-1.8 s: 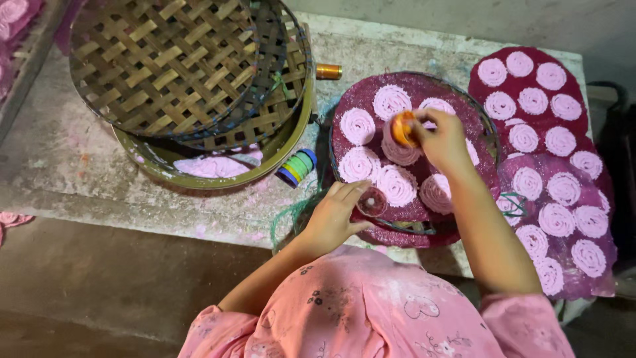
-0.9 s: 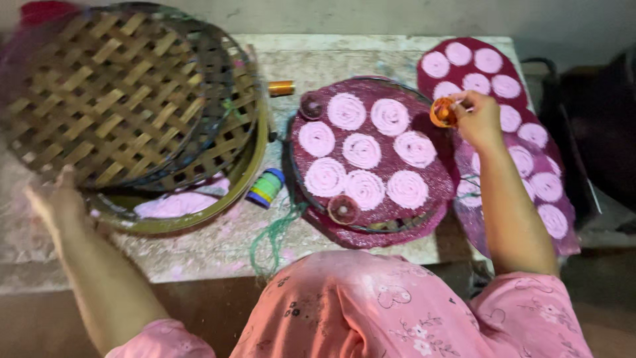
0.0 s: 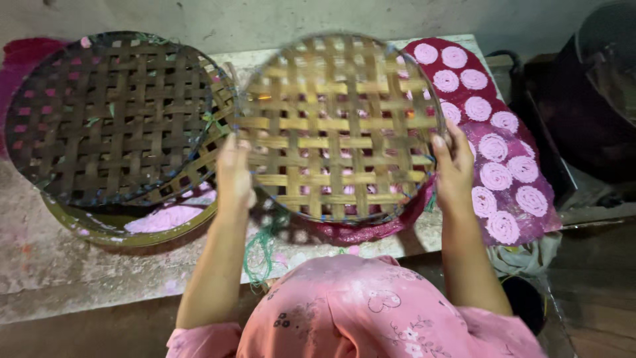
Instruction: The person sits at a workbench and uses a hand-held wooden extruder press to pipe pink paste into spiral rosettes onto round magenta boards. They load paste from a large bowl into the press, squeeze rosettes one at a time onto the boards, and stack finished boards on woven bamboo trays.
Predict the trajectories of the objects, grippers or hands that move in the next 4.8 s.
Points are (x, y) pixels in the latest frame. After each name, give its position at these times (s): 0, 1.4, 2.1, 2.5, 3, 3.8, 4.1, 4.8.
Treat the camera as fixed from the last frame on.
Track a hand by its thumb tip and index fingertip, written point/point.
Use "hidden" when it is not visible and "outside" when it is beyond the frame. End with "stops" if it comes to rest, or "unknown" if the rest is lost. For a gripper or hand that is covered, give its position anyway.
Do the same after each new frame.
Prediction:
light woven bamboo tray: (338, 127) (360, 151) stops
purple mesh mat with rosettes: (502, 184) (485, 187) (493, 189) (605, 221) (601, 204) (361, 146) (348, 149) (348, 149)
dark violet plastic cup: (244, 212) (244, 212) (244, 212) (244, 212) (244, 212) (244, 212) (244, 216) (243, 224)
left hand: (246, 144)/(251, 134) (444, 140)/(437, 135) (438, 149)/(434, 142) (532, 159)/(528, 153) (497, 124)/(496, 114) (280, 135)/(275, 129) (264, 214)/(253, 190) (259, 222)/(226, 201)
right hand: (437, 141)/(441, 122) (539, 207)/(551, 204) (564, 183)/(564, 183) outside outside (432, 99)/(436, 102) (465, 125)/(466, 120) (437, 147)/(436, 144)

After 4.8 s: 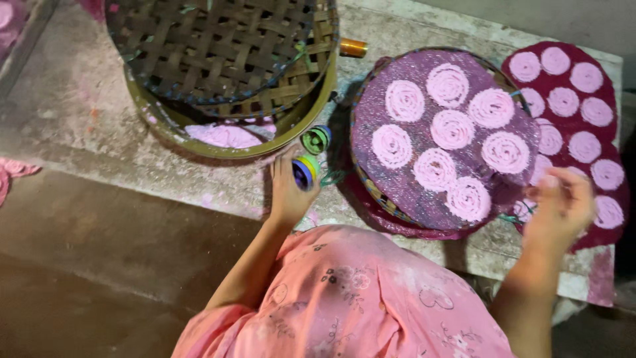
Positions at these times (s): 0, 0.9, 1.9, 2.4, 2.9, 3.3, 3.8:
dark woven bamboo tray: (209, 32) (209, 32) (200, 17) outside (431, 119) (407, 136) (371, 133)
red mesh mat with rosettes: (571, 179) (571, 179) (571, 179) (571, 179) (571, 179) (571, 179) (575, 197)
green plastic cup: (310, 165) (391, 191) (386, 188) (386, 188) hidden hidden hidden
amber plastic cup: (307, 170) (416, 100) (411, 60) (411, 60) hidden hidden hidden
dark violet plastic cup: (301, 174) (430, 97) (521, 126) (531, 125) hidden hidden hidden
left hand: (317, 177)/(295, 146) (390, 218)/(399, 170) (149, 85)/(140, 89) (129, 38)/(128, 25) (330, 113)/(341, 96) (322, 133)/(327, 119) (489, 139)/(496, 122)
right hand: (545, 178)/(545, 174) (438, 96)/(437, 85) (548, 122)/(556, 112) (537, 131)/(546, 112) (544, 189)/(551, 170) (508, 197)/(530, 182) (625, 237)/outside

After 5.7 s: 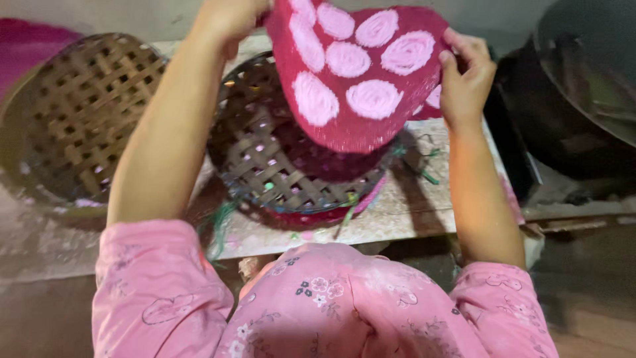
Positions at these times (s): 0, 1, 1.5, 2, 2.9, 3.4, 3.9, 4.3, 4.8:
brown woven bamboo tray: (94, 114) (94, 114) (94, 114) (94, 114) (94, 114) (94, 114) (132, 124) (126, 114) (106, 107)
red mesh mat with rosettes: (350, 70) (307, 118) stops
blue plastic cup: hidden hidden (219, 203) (250, 139) (244, 122) (242, 167) (240, 160) stops
pale green plastic cup: hidden hidden (221, 196) (249, 85) (258, 62) stops
olive green plastic cup: hidden hidden (220, 188) (248, 75) (296, 41) (382, 143) (377, 139) stops
left hand: (262, 24)/(268, 0) (233, 173)/(214, 140) (235, 213)/(185, 161) (251, 166)/(225, 124) (254, 142)/(231, 97) (238, 183)/(212, 135) (67, 150)/(27, 153) (78, 135)/(61, 135) (119, 115)/(65, 108)
right hand: (443, 58)/(447, 37) (414, 134)/(413, 124) (228, 214)/(211, 160) (249, 105)/(243, 74) (296, 67)/(308, 36) (374, 161)/(399, 121) (419, 141)/(436, 119) (415, 150)/(428, 134) (424, 159)/(436, 145)

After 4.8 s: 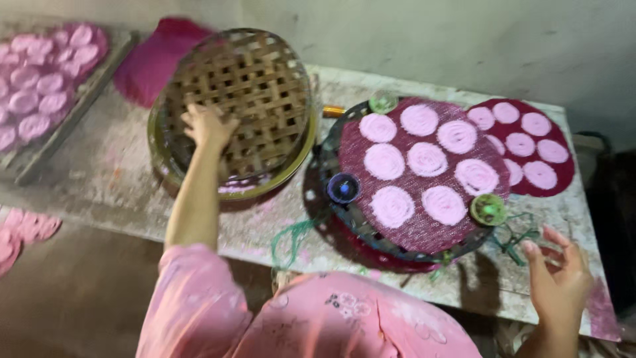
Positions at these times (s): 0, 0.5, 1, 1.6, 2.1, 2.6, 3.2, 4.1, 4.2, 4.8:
brown woven bamboo tray: (237, 107) (377, 123) (371, 160) (323, 200) stops
crimson mesh mat with rosettes: (520, 145) (520, 145) (520, 145) (520, 145) (520, 145) (520, 146) (518, 146) (410, 128) (400, 150) (412, 164)
left hand: (245, 117)/(208, 101) (388, 138)/(361, 117) (394, 177)/(378, 153) (400, 172)/(393, 150) (573, 136)/(570, 121) (476, 120)/(453, 119) (471, 112)/(459, 111) (338, 80)/(327, 79) (325, 109)/(318, 108) (301, 209)/(296, 197)
right hand: (528, 244)/(546, 234) (520, 212)/(522, 181) (534, 268)/(550, 245) (546, 297)/(560, 276) (576, 180)/(565, 183) (571, 151)/(571, 148) (580, 144)/(586, 134) (498, 122)/(496, 107) (484, 145)/(482, 130) (492, 182)/(499, 161)

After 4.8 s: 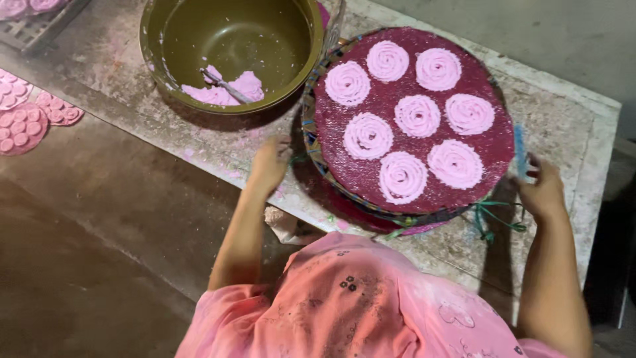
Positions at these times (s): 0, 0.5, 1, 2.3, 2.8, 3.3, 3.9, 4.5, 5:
dark woven bamboo tray: hidden hidden hidden (541, 307) outside hidden hidden hidden hidden
brown woven bamboo tray: (316, 144) (316, 144) (316, 144) (330, 173) (623, 241) outside outside outside outside
bamboo tray with green string handles: hidden hidden (395, 223) (435, 258) outside outside outside hidden hidden
crimson mesh mat with rosettes: (415, 119) (415, 119) (415, 119) (509, 118) outside outside outside outside outside
left hand: (289, 145)/(287, 132) (267, 145)/(258, 135) (156, 51)/(166, 64) (379, 17)/(382, 2) outside outside outside outside outside
right hand: (507, 167)/(524, 145) (519, 173)/(520, 177) (619, 145)/(607, 143) outside unknown

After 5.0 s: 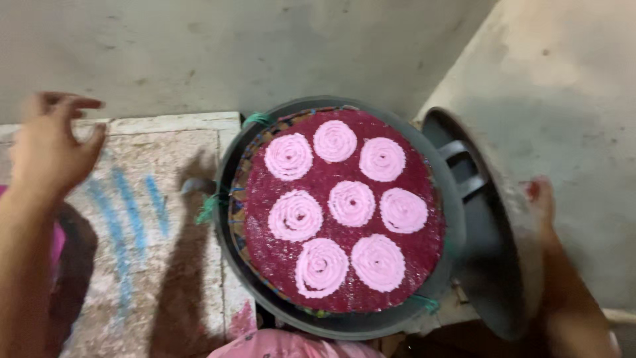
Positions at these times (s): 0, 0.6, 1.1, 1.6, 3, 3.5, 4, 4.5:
large metal pot lid: (487, 219) (389, 195) (350, 205) (344, 211) hidden outside stops
left hand: (108, 126)/(100, 102) (284, 278)/(300, 248) (268, 263)/(275, 233) (270, 258)/(276, 223) outside outside outside outside
right hand: (540, 155)/(532, 170) (443, 97)/(455, 111) (375, 117)/(394, 122) (379, 118)/(394, 130) (150, 317)/(153, 305) outside/(179, 355) (86, 316)/(91, 300) outside

